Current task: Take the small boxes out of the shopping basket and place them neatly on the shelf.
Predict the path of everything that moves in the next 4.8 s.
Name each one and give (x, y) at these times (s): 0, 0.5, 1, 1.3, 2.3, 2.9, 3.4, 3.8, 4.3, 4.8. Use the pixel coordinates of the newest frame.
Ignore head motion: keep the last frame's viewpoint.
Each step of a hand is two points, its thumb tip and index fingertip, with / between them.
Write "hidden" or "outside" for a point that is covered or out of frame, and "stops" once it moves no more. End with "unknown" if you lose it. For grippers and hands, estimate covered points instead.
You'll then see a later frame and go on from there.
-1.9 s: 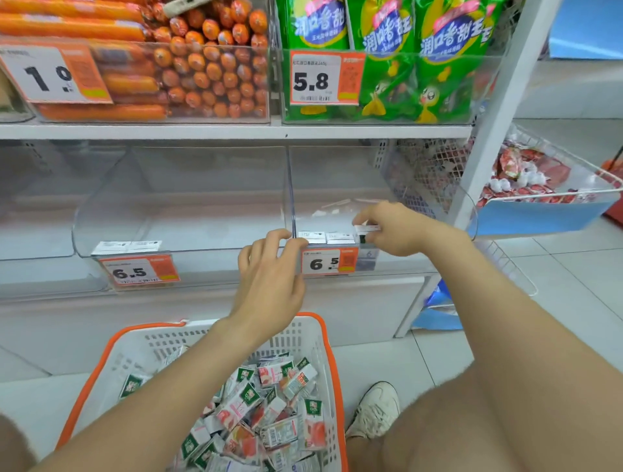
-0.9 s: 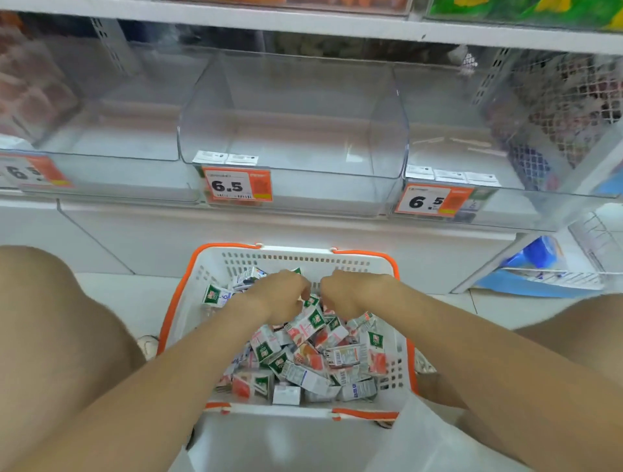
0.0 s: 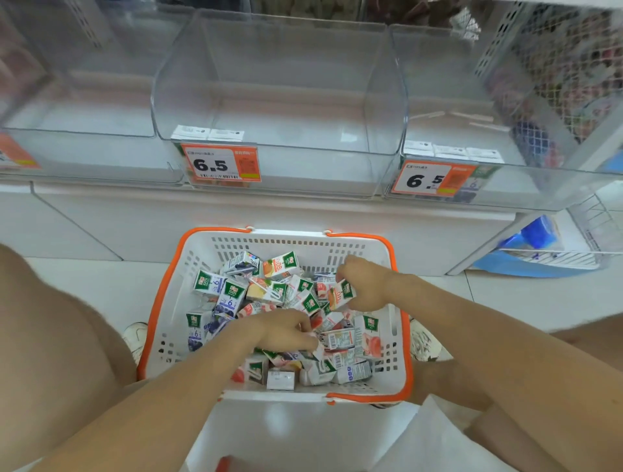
orange juice carton: (339, 295) (318, 231) (261, 84) (266, 138) (262, 157) stops
blueberry juice carton: (310, 347) (274, 240) (205, 140) (215, 138) (410, 125) (509, 170) (509, 175) stops
peach juice carton: (370, 337) (370, 337) (370, 337) (370, 337) (370, 337) (370, 337) (370, 337) (370, 337) (370, 337) (357, 344)
left hand: (317, 345)/(310, 337) (267, 196)/(279, 212) (176, 90)/(189, 122) (184, 94)/(199, 121) (389, 55)/(392, 92) (426, 193)/(445, 159) (399, 185)/(418, 175) (304, 312)/(315, 314) (307, 383)/(300, 368) (295, 352)/(297, 369)
right hand: (341, 309)/(342, 279) (322, 240)/(311, 205) (276, 104)/(261, 39) (270, 132)/(260, 105) (418, 75)/(423, 103) (524, 155)/(520, 149) (467, 164)/(455, 178) (374, 309)/(377, 314) (381, 344)/(365, 332) (363, 341)/(349, 321)

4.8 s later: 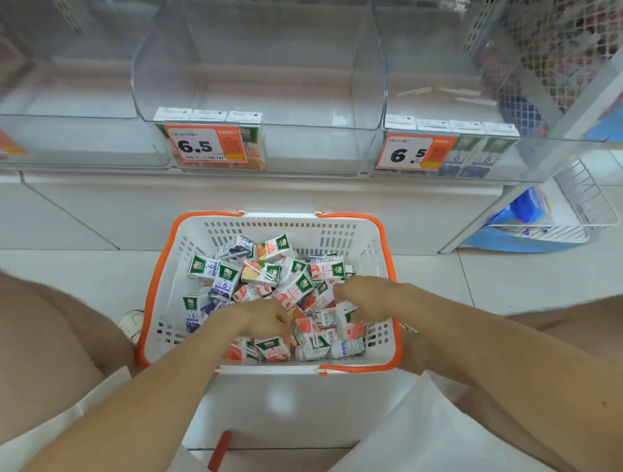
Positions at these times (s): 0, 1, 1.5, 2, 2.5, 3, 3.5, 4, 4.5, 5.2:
peach juice carton: (349, 320) (274, 149) (149, 89) outside outside outside outside stops
peach juice carton: (274, 347) (229, 171) (104, 124) outside outside outside (30, 123) (25, 133) stops
left hand: (289, 329)/(291, 345) (210, 151)/(223, 149) (69, 83)/(75, 84) outside outside outside outside (48, 162)/(17, 118) (206, 271)/(212, 273) (207, 279)/(231, 260)
right hand: (355, 317)/(341, 299) (263, 109)/(265, 85) (154, 100)/(155, 61) outside outside outside outside/(19, 111) (41, 88)/(31, 88) (271, 244)/(277, 250) (277, 285)/(260, 270)

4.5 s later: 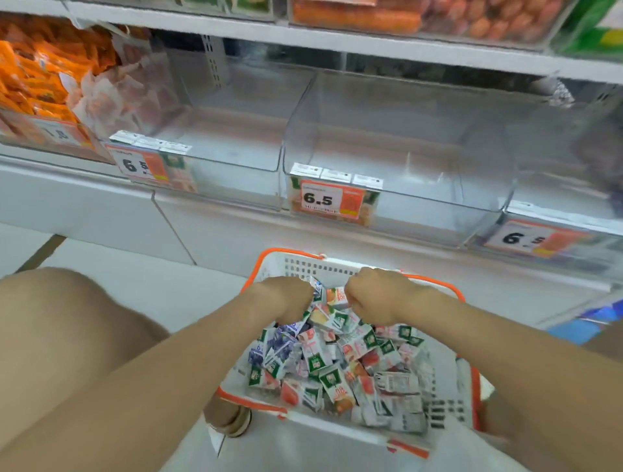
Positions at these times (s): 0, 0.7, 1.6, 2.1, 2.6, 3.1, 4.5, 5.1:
orange juice carton: (329, 317) (329, 317) (329, 306) (364, 264) (421, 149) (394, 206) stops
blueberry juice carton: (297, 318) (297, 318) (301, 305) (322, 265) (348, 204) (361, 196) outside outside
left hand: (289, 309)/(292, 312) (282, 315)/(305, 301) (306, 302)/(303, 290) (333, 257)/(340, 246) (350, 180)/(351, 175) (360, 174)/(346, 159) (545, 257)/(589, 230) (409, 329)/(411, 339)
right hand: (361, 299)/(367, 306) (347, 337)/(330, 316) (334, 302)/(322, 311) (357, 264)/(364, 260) (431, 137)/(434, 124) (406, 182)/(418, 203) outside (464, 347)/(471, 357)

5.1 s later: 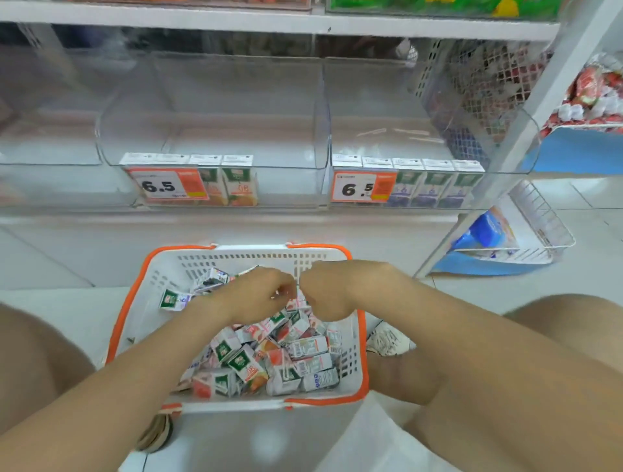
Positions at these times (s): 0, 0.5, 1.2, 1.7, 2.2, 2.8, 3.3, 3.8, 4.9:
peach juice carton: (293, 328) (293, 328) (295, 324) (293, 328) (265, 294) (75, 164) (32, 164) hidden (23, 180)
peach juice carton: (268, 325) (268, 325) (258, 320) (247, 321) (231, 284) (17, 158) outside outside (59, 180)
left hand: (284, 294)/(287, 303) (241, 338)/(274, 299) (254, 316)/(257, 294) (244, 310)/(245, 294) (232, 266)/(235, 253) outside outside outside (117, 269)/(118, 264)
right hand: (325, 297)/(328, 304) (322, 332)/(300, 315) (298, 335)/(296, 300) (281, 330)/(283, 321) (248, 253)/(264, 269) (24, 150)/(41, 133) outside/(24, 141) outside (105, 225)/(120, 239)

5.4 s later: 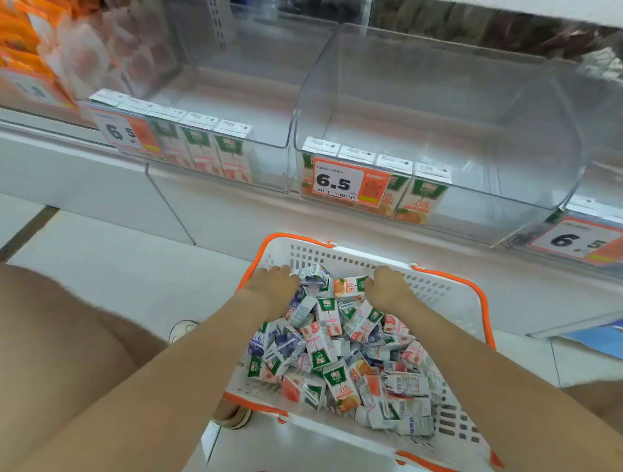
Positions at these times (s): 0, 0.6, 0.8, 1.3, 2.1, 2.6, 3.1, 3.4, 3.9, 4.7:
orange juice carton: (350, 286) (346, 288) (350, 292) (403, 238) (462, 195) (463, 199) stops
blueberry juice carton: hidden hidden hidden (357, 270) (422, 187) (542, 188) outside outside outside outside
left hand: (275, 294)/(288, 282) (267, 294)/(276, 282) (266, 302)/(282, 283) (366, 276)/(370, 250) (439, 168)/(438, 147) (530, 156)/(547, 120) outside outside outside (375, 364)/(378, 363)
right hand: (370, 278)/(375, 289) (352, 289)/(365, 279) (353, 290)/(356, 275) (424, 205)/(400, 205) (481, 179)/(467, 169) (552, 177)/(548, 107) outside outside outside (438, 377)/(446, 387)

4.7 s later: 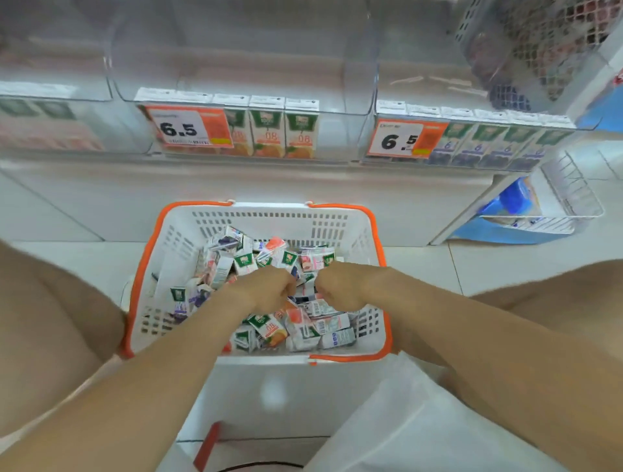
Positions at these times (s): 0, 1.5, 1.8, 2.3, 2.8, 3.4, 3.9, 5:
peach juice carton: (301, 328) (297, 327) (292, 243) (245, 170) (95, 92) (97, 120) hidden (105, 117)
orange juice carton: (267, 328) (253, 305) (265, 263) (184, 189) (46, 122) (36, 119) (124, 77) (304, 121)
left hand: (284, 295)/(290, 295) (249, 293)/(262, 290) (252, 249)/(253, 235) (183, 158)/(199, 145) (39, 88)/(38, 85) (8, 91)/(18, 77) (88, 29)/(90, 12) (270, 171)/(275, 166)
right hand: (335, 289)/(338, 294) (309, 325)/(294, 305) (296, 236)/(292, 231) (229, 179)/(246, 195) (80, 75)/(80, 55) (97, 82)/(89, 72) (97, 49)/(87, 7) (322, 115)/(310, 119)

